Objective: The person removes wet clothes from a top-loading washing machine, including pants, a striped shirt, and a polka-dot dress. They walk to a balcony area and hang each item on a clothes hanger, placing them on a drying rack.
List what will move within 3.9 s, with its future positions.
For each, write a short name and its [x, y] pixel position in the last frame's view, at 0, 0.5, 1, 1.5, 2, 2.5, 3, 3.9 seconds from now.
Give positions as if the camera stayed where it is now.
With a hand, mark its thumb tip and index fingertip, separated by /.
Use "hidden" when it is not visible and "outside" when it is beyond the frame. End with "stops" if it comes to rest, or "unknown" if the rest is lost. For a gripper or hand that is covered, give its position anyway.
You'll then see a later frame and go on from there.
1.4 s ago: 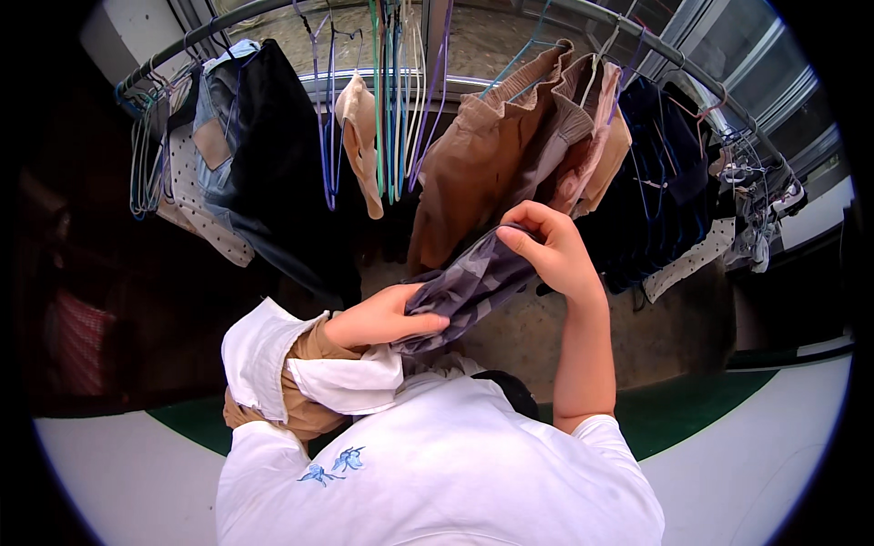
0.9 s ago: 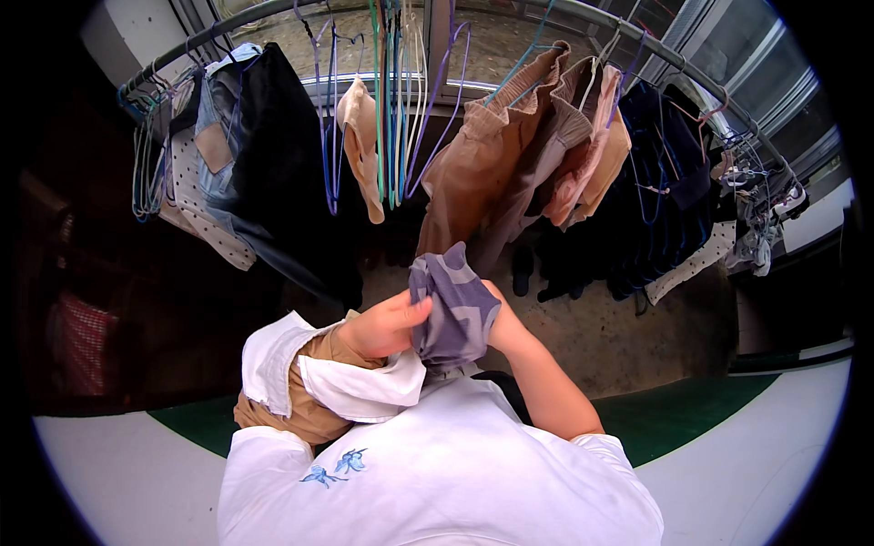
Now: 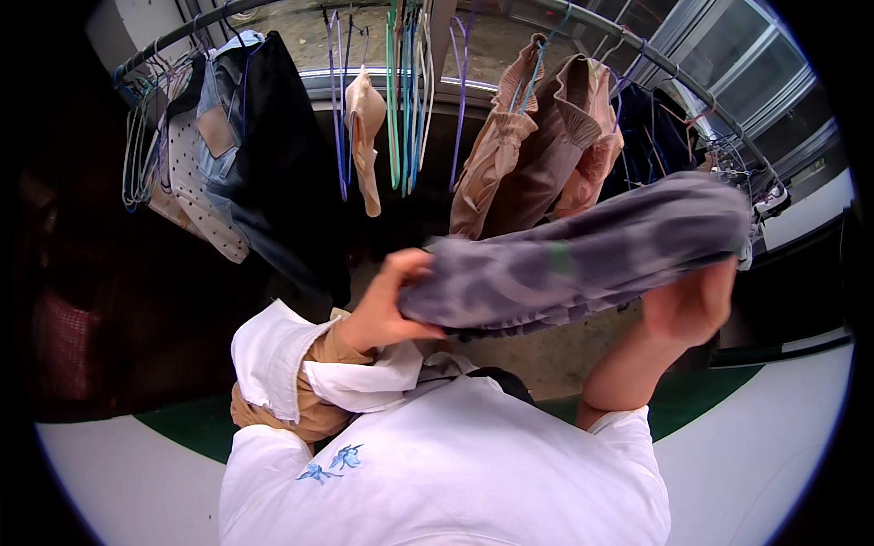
purple patterned shirt: [574, 266] [549, 286] [470, 293] [493, 278] [470, 280] [499, 281] [492, 277] [452, 268]
bundle of white and tan clothes: [311, 371] [315, 361] [339, 351] [319, 358] [311, 359] [317, 364] [325, 362] [297, 375]
left hand: [445, 326]/[442, 263] [444, 292]/[464, 297] [471, 305]/[485, 263] [451, 279]/[449, 273] [379, 233]/[398, 240] [421, 263]/[440, 268] [402, 239]/[432, 244] [372, 246]/[393, 249]
right hand: [728, 274]/[722, 197] [686, 238]/[698, 243] [495, 322]/[495, 310] [507, 282]/[504, 283] [570, 266]/[560, 272] [583, 263]/[575, 263] [584, 263]/[577, 272] [514, 274]/[498, 244]

